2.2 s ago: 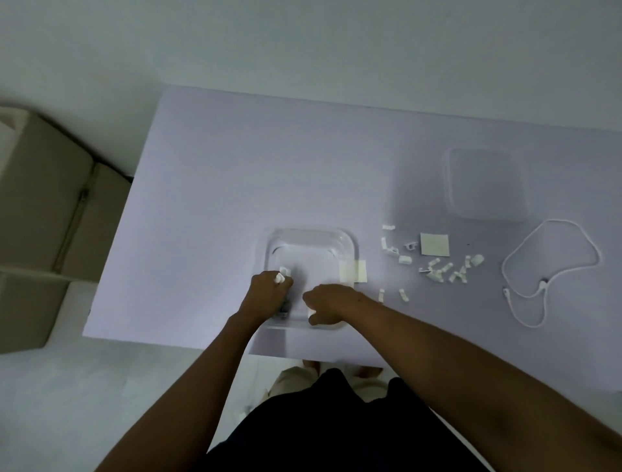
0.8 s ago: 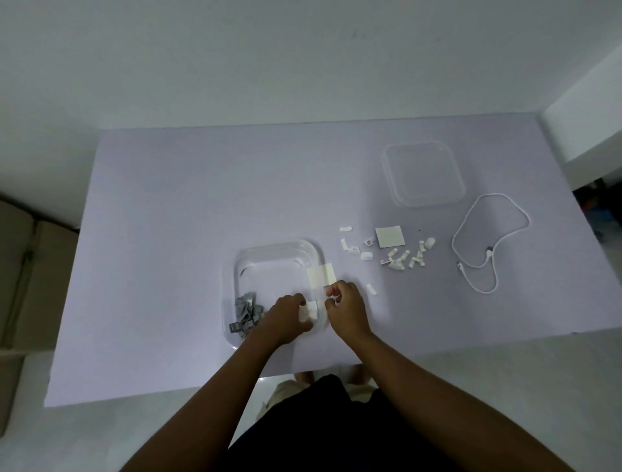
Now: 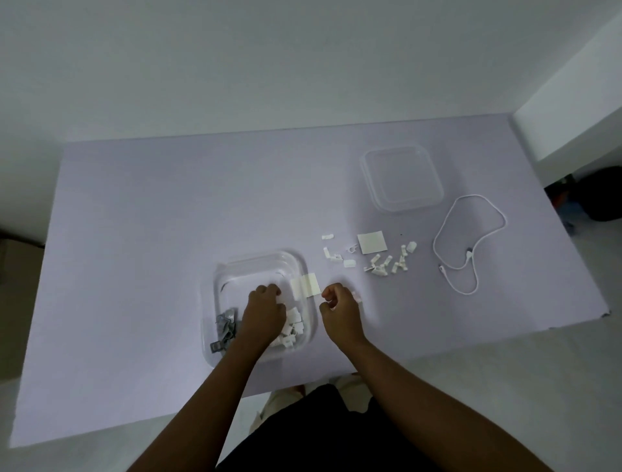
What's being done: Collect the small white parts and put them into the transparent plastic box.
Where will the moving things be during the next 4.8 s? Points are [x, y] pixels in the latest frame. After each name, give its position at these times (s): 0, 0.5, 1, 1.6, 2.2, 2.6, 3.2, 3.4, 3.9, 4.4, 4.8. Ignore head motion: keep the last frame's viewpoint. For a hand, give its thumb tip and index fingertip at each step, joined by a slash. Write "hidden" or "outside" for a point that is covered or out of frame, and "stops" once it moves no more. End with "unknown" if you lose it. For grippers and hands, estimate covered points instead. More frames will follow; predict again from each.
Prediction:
bunch of small white parts: hidden hidden [353, 251] [357, 259] [378, 258] [375, 270] [369, 254] [342, 259] [264, 305] [232, 327] [258, 327]
bunch of small white parts: hidden hidden [379, 244] [389, 233] [417, 242] [425, 253] [432, 247] [407, 253] [322, 281] [278, 331] [283, 336]
left hand: [278, 302]/[278, 292] [354, 259]/[352, 245] [352, 266]/[352, 260] [357, 263]/[359, 256] [384, 259]/[378, 259] [383, 272]/[374, 266] [365, 266]/[370, 256] [342, 272]/[347, 260] [255, 275]/[270, 294] [228, 307]/[236, 319] [249, 310]/[262, 317]
right hand: [326, 305]/[324, 298] [383, 282]/[380, 273] [379, 250]/[370, 244] [380, 231]/[376, 230] [420, 253]/[407, 240] [416, 258]/[417, 256] [414, 236]/[417, 245] [391, 239]/[393, 249] [303, 273]/[301, 282] [282, 329]/[282, 327] [292, 292]/[280, 298]

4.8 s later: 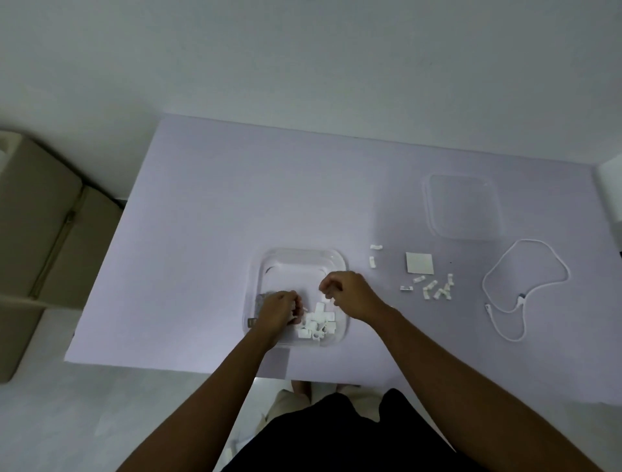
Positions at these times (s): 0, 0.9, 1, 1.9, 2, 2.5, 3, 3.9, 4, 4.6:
bunch of small white parts: hidden hidden hidden hidden hidden [387, 267] [391, 272] [406, 275] [402, 277] [397, 283]
bunch of small white parts: [437, 288] [437, 288] [437, 288] [437, 288] [438, 290] [448, 288] [450, 279] [468, 283] [461, 284] [431, 284]
left hand: [292, 296]/[303, 306] [331, 298]/[329, 305] [332, 295]/[328, 304] [381, 262]/[378, 252] [381, 262]/[378, 258] [386, 266]/[381, 267] [386, 273]/[386, 273] [405, 263]/[401, 270] [404, 267]/[397, 274] [404, 285]/[397, 278]
right hand: [337, 289]/[323, 292] [403, 305]/[397, 303] [414, 308]/[407, 305] [438, 297]/[435, 283] [437, 296]/[433, 290] [442, 297]/[439, 290] [441, 285]/[440, 279] [451, 267]/[449, 285] [446, 269]/[448, 290] [426, 294]/[418, 278]

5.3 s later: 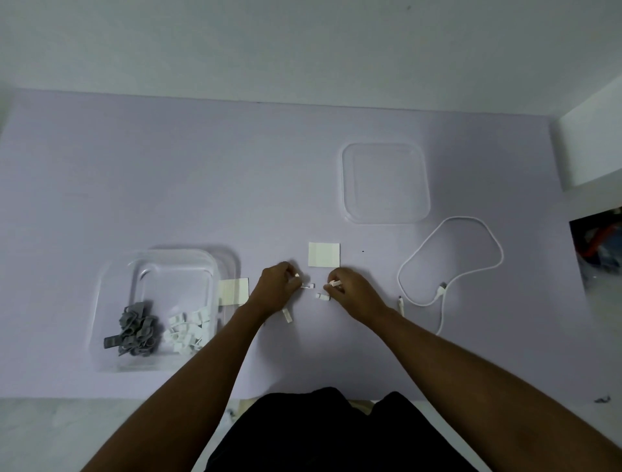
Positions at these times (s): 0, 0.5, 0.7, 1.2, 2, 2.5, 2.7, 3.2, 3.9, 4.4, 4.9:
bunch of small white parts: [295, 277] [291, 282] [292, 285] [308, 285] [263, 291] hidden hidden hidden hidden hidden hidden
bunch of small white parts: [334, 283] [353, 280] [366, 290] [346, 288] [348, 294] [334, 295] [332, 297] [327, 301] [332, 296] stops
left hand: [297, 277]/[295, 280] [286, 275]/[287, 282] [292, 277]/[292, 281] [311, 287]/[313, 278] [258, 285]/[270, 289] [271, 310]/[255, 310] [261, 312]/[258, 308] [262, 313]/[263, 315] [272, 297]/[265, 311] [267, 300]/[261, 312] [268, 298]/[259, 315]
right hand: [326, 287]/[330, 285] [347, 262]/[349, 274] [359, 272]/[360, 282] [328, 290]/[332, 284] [339, 280]/[343, 288] [331, 270]/[329, 289] [336, 275]/[333, 290] [317, 299]/[324, 295] [336, 287]/[330, 288] [323, 286]/[326, 291] [324, 275]/[326, 285]

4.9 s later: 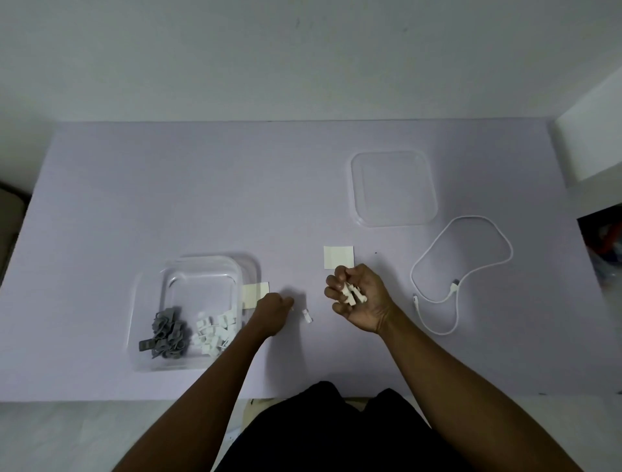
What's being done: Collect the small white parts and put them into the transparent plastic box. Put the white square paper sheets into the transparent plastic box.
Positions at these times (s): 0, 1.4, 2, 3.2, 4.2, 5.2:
white square paper sheet: [255, 295] [255, 295] [255, 295] [255, 295] [289, 280] [225, 242]
white square paper sheet: [338, 257] [338, 257] [338, 257] [338, 257] [336, 255] [262, 241]
bunch of small white parts: [353, 293] [272, 300] [218, 308] [176, 287] stops
left hand: [288, 300]/[282, 315] [187, 290]/[178, 293] [177, 288]/[180, 281] [144, 255]/[143, 244] [283, 277]/[284, 259] [210, 243]/[203, 252]
right hand: [341, 273]/[344, 282] [258, 277]/[256, 287] [198, 292]/[192, 297] [182, 265]/[184, 268] [331, 268]/[342, 256] [266, 240]/[269, 239]

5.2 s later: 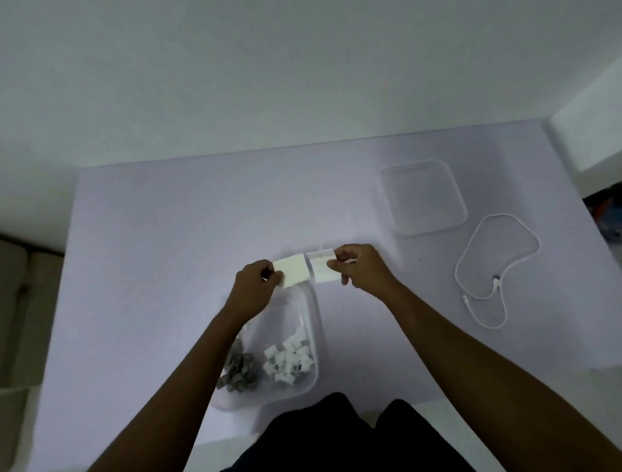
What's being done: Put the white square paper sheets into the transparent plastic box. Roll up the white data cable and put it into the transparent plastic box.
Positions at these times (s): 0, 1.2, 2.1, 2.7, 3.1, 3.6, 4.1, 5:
white data cable: [497, 270] [497, 270] [495, 264] [518, 255] [510, 244] [461, 280] [487, 139] [506, 130]
white square paper sheet: [291, 271] [271, 327] [276, 324] stops
white square paper sheet: [324, 265] [286, 310] stops
left hand: [277, 274]/[272, 283] [258, 315]/[258, 322] [460, 293]/[455, 292] [484, 280]/[487, 270] [525, 196]/[521, 206] [564, 117]/[559, 155] outside/[589, 102] [607, 39]/[552, 111]
right hand: [331, 263]/[332, 262] [297, 317]/[299, 325] [481, 317]/[484, 317] [510, 256]/[508, 242] [584, 185]/[562, 184] outside [561, 118]/[544, 156] outside

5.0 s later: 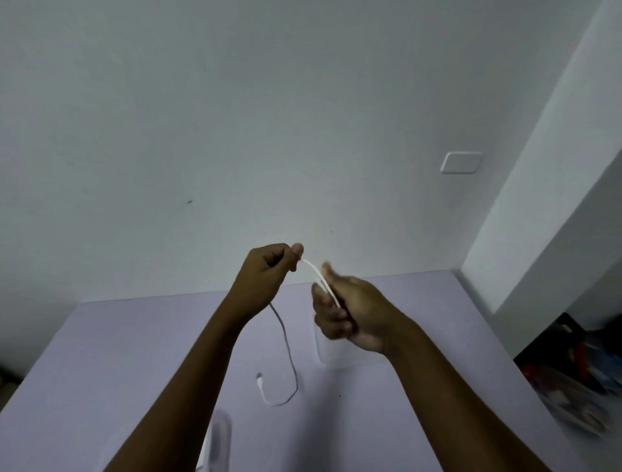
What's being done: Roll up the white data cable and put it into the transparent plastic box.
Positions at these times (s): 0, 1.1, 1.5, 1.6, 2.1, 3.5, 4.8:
white data cable: [311, 282] [373, 262] [328, 327] [322, 322] [227, 317] [35, 326] [34, 324]
left hand: [298, 244]/[289, 275] [337, 307]/[332, 327] [303, 297]/[307, 307] [302, 293]/[310, 302] [221, 303]/[233, 324] [65, 317]/[75, 325] [49, 305]/[72, 326]
right hand: [324, 263]/[327, 303] [364, 243]/[365, 267] [305, 347]/[339, 348] [298, 342]/[337, 345] [248, 278]/[277, 310] [116, 314]/[120, 312] [113, 308]/[125, 297]

